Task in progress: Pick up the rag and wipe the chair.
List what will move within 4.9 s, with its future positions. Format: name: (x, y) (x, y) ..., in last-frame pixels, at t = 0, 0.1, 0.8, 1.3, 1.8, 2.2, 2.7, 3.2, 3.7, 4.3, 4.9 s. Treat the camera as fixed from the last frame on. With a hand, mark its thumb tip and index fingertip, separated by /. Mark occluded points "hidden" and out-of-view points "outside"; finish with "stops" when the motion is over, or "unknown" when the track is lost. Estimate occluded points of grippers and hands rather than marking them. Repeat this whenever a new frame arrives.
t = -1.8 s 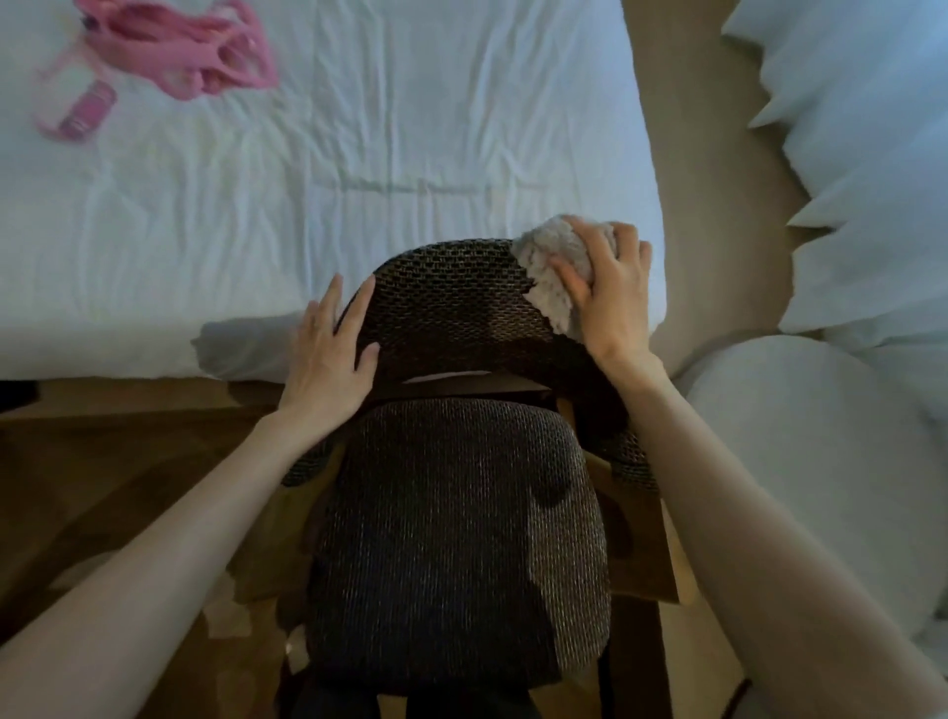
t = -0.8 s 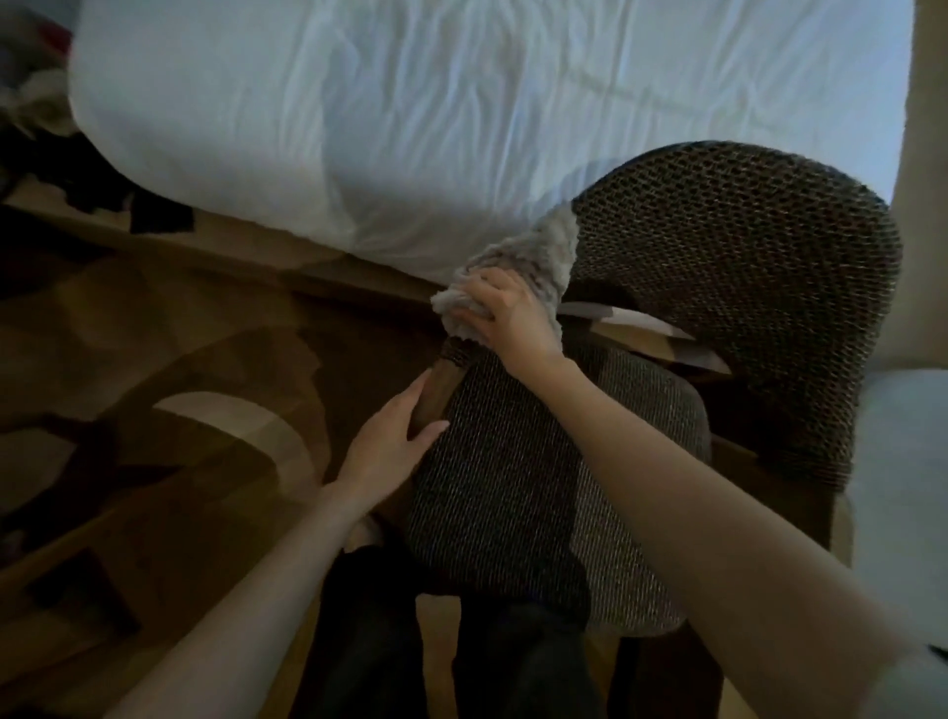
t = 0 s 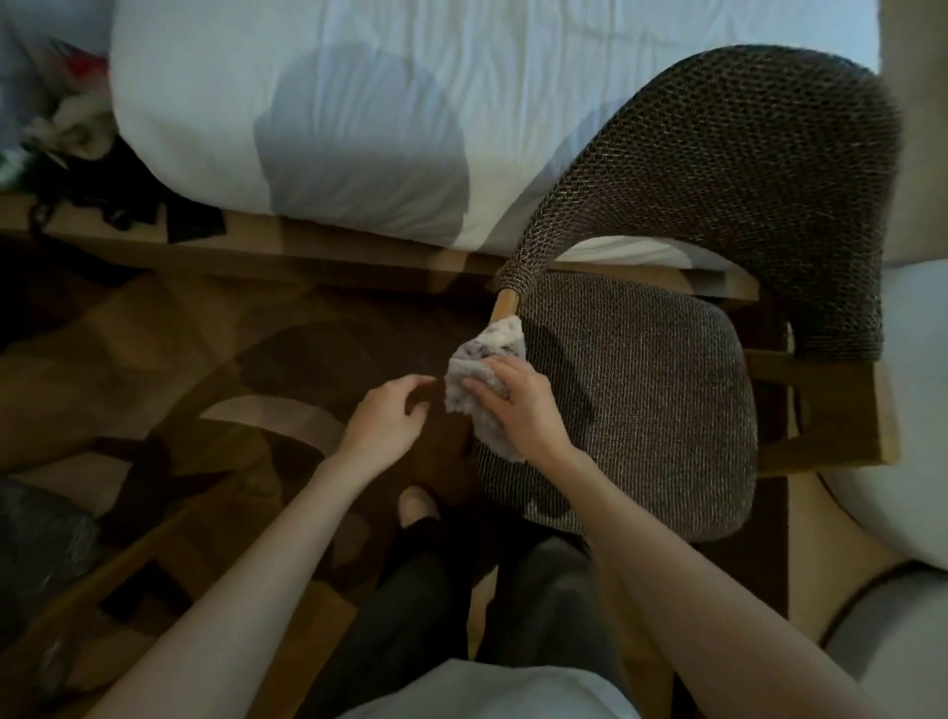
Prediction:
gray fluffy rag: (487, 383) (507, 374) (733, 98) (631, 234) (670, 173) (658, 195) (605, 238) (599, 206) (561, 255) (677, 219) (665, 226)
left hand: (427, 399)/(435, 372) (432, 387)/(439, 356) (584, 209)/(572, 152) (577, 223)/(565, 161) (578, 224)/(565, 163) (574, 212)/(568, 161) (558, 200)/(556, 167) (558, 198)/(558, 168) (561, 199)/(560, 170) (564, 205)/(562, 174) (621, 186)/(622, 124)
right hand: (468, 383)/(462, 374) (499, 349)/(495, 341) (699, 121)/(728, 69) (629, 236)/(649, 211) (639, 193)/(669, 150) (649, 207)/(679, 173) (593, 249)/(607, 218) (581, 229)/(602, 192) (542, 271)/(564, 237) (672, 236)/(707, 198) (654, 262)/(644, 233)

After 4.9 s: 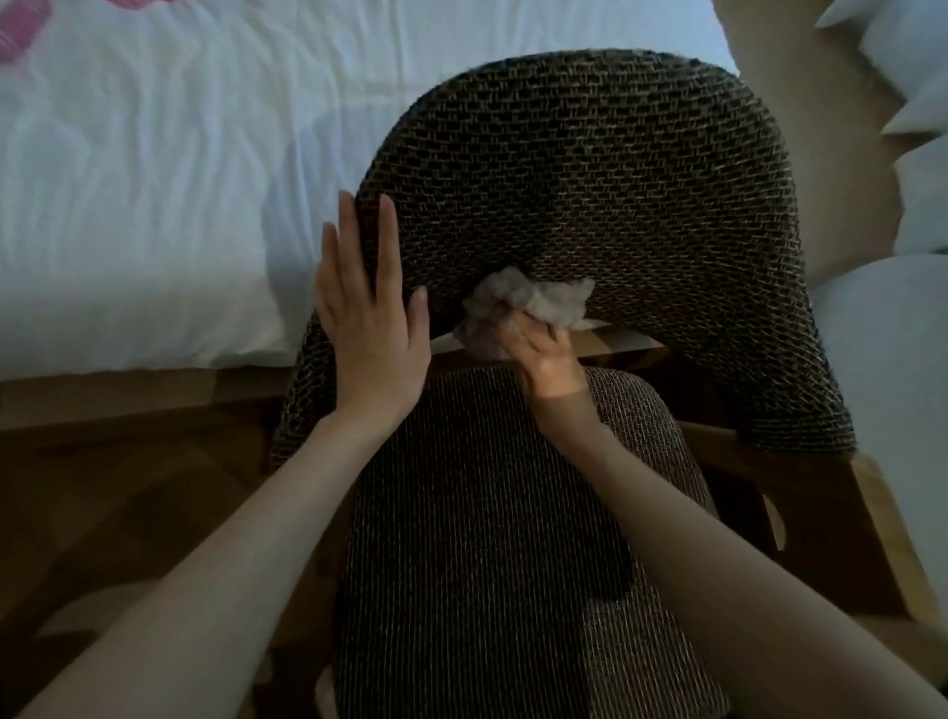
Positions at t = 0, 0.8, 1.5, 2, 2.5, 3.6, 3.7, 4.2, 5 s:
gray fluffy rag: (518, 308) (575, 310) (633, 320) (806, 142) (662, 346) (775, 463) (774, 534) (599, 608) (615, 423)
left hand: (415, 282)/(375, 202) (422, 350)/(390, 258) (516, 280)/(560, 170) (568, 258)/(599, 151) (561, 296)/(620, 202) (581, 457)/(629, 382) (576, 481)/(625, 407) (471, 604)/(490, 534) (476, 496)/(463, 435)
right hand: (517, 357)/(494, 323) (575, 355)/(547, 312) (619, 354)/(587, 331) (746, 218)/(712, 170) (649, 380)/(640, 368) (740, 515)/(738, 497) (738, 561)/(720, 533) (569, 619)/(592, 561) (570, 423)/(601, 387)

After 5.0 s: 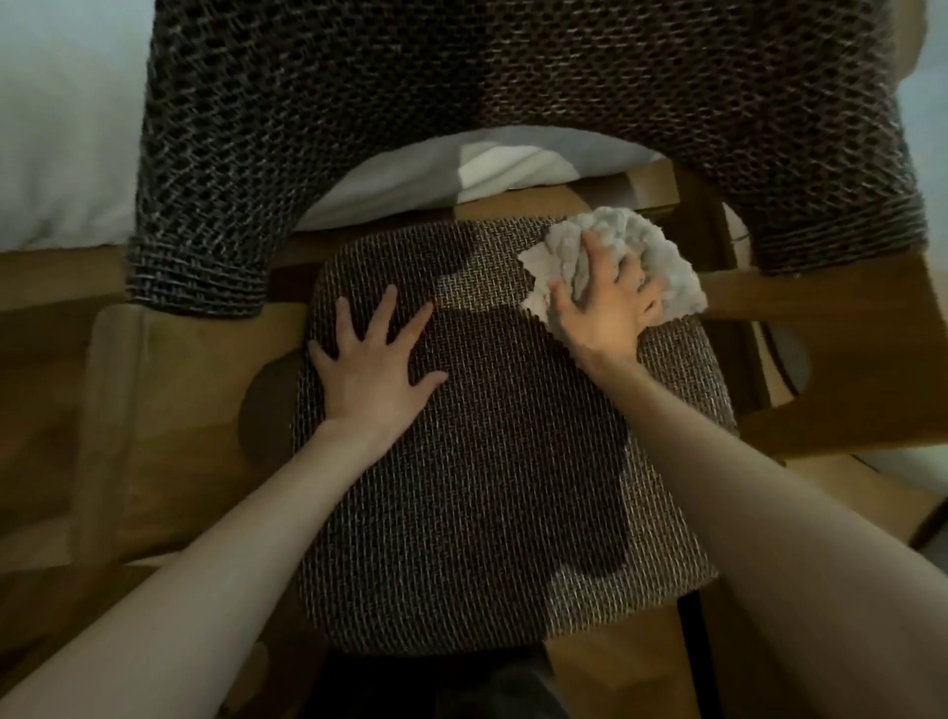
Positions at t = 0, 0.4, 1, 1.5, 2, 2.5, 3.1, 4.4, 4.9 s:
gray fluffy rag: (610, 274) (529, 261) (677, 408) (576, 542) outside hidden hidden (119, 366) (120, 517)
left hand: (448, 367)/(427, 296) (444, 372)/(417, 302) (476, 470)/(468, 399) (458, 554)/(463, 502) outside/(331, 644) unknown
right hand: (557, 278)/(592, 232) (492, 293)/(493, 240) (645, 430)/(672, 387) (551, 585)/(554, 523) outside unknown

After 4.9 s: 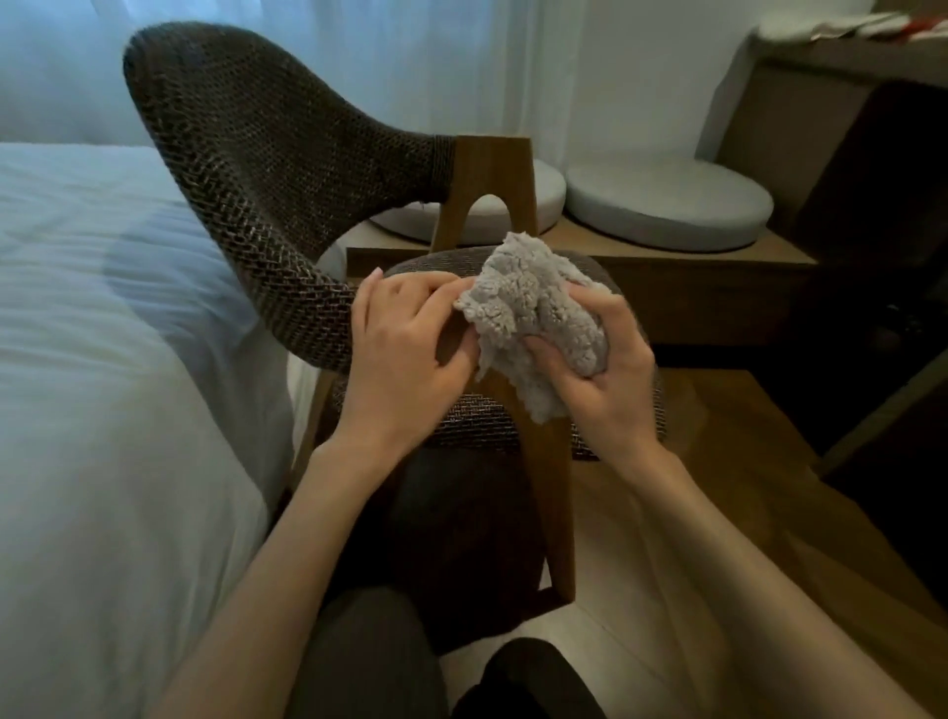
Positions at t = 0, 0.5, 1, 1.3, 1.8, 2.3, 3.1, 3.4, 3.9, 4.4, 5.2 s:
gray fluffy rag: (533, 316) (553, 432) (562, 481) (553, 513) (559, 554) (539, 524) (542, 548) (565, 508) (486, 387) (435, 398) (425, 398)
left hand: (477, 319)/(471, 284) (489, 453)/(481, 372) (483, 466)/(486, 414) (487, 492)/(494, 422) (500, 520)/(510, 431) (502, 519)/(512, 433) (506, 520)/(512, 434) (491, 493)/(511, 432) (474, 435)/(469, 399) (363, 382)/(319, 375) (414, 421)/(412, 360)
right hand: (535, 335)/(562, 288) (543, 454)/(577, 428) (547, 513)/(576, 496) (552, 512)/(578, 489) (552, 549)/(564, 532) (534, 531)/(550, 517) (548, 549)/(558, 529) (565, 504)/(581, 498) (520, 405)/(524, 356) (497, 418)/(489, 350) (481, 426)/(470, 363)

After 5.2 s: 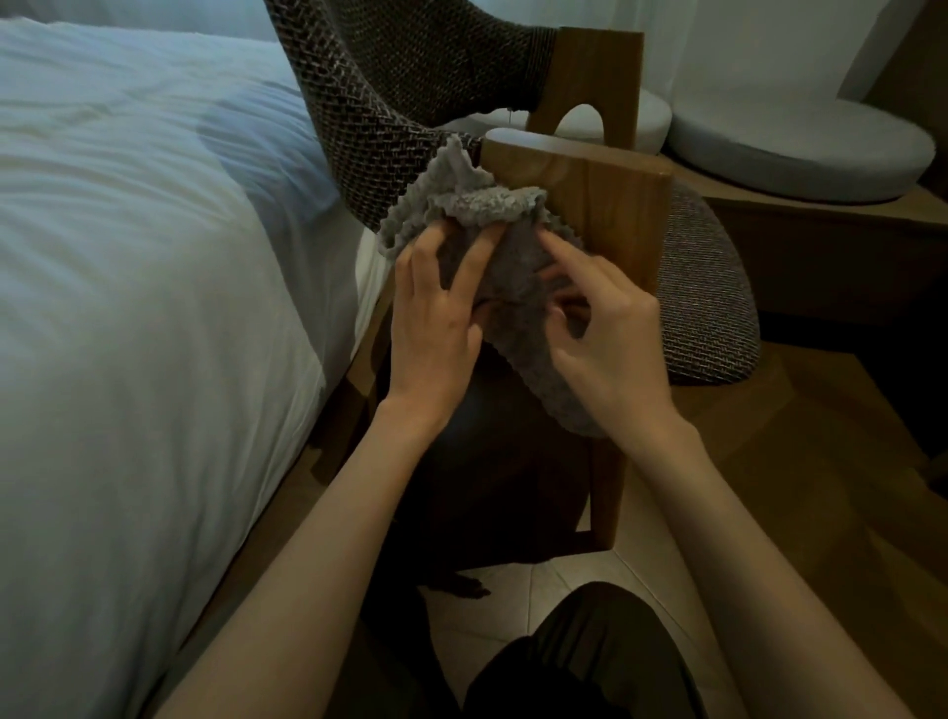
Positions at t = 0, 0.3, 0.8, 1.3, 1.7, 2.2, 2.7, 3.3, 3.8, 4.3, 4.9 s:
gray fluffy rag: (493, 270) (473, 297) (451, 311) (445, 347) (436, 372) (432, 398) (439, 372) (437, 383) (470, 397) (472, 432) (482, 391)
left hand: (477, 303)/(486, 221) (465, 326)/(446, 252) (470, 330)/(421, 276) (448, 351)/(432, 318) (438, 376)/(427, 360) (428, 405)/(422, 372) (425, 374)/(430, 355) (425, 391)/(427, 371) (456, 405)/(460, 385) (456, 442)/(461, 417) (472, 400)/(476, 396)
right hand: (550, 307)/(548, 231) (526, 322)/(501, 251) (491, 342)/(488, 306) (465, 372)/(474, 348) (456, 386)/(458, 374) (439, 415)/(433, 403) (453, 387)/(459, 376) (451, 398)/(444, 388) (485, 411)/(474, 413) (474, 443)/(478, 424) (496, 405)/(494, 400)

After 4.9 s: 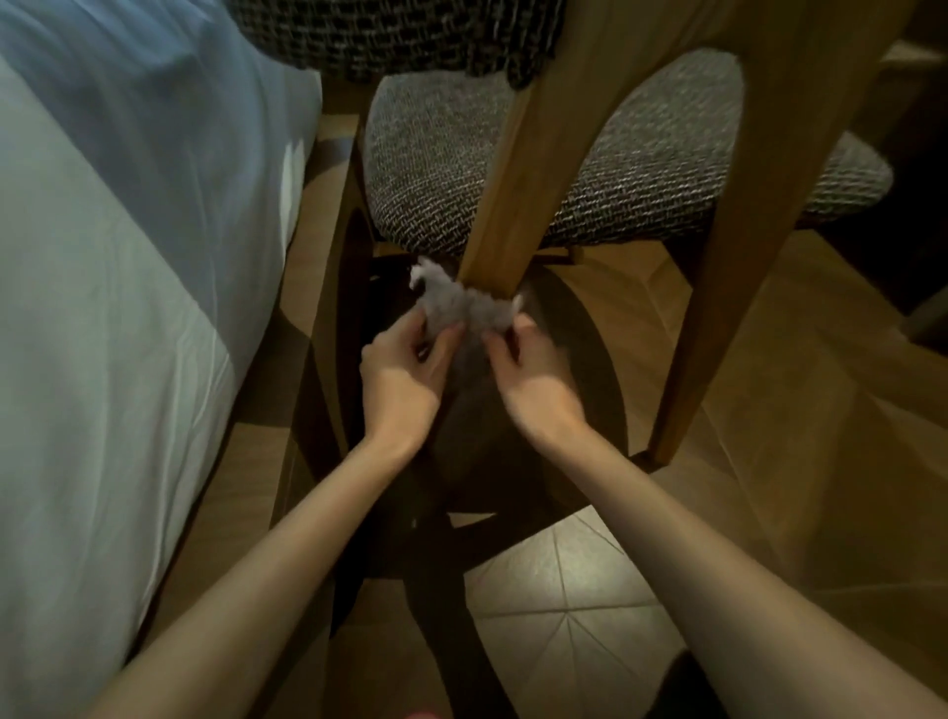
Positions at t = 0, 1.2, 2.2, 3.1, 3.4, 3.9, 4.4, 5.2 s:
gray fluffy rag: (467, 311) (446, 392) hidden hidden hidden outside outside outside
left hand: (456, 324)/(461, 316) (434, 403)/(424, 384) unknown
right hand: (487, 327)/(482, 323) (434, 405)/(440, 393) unknown

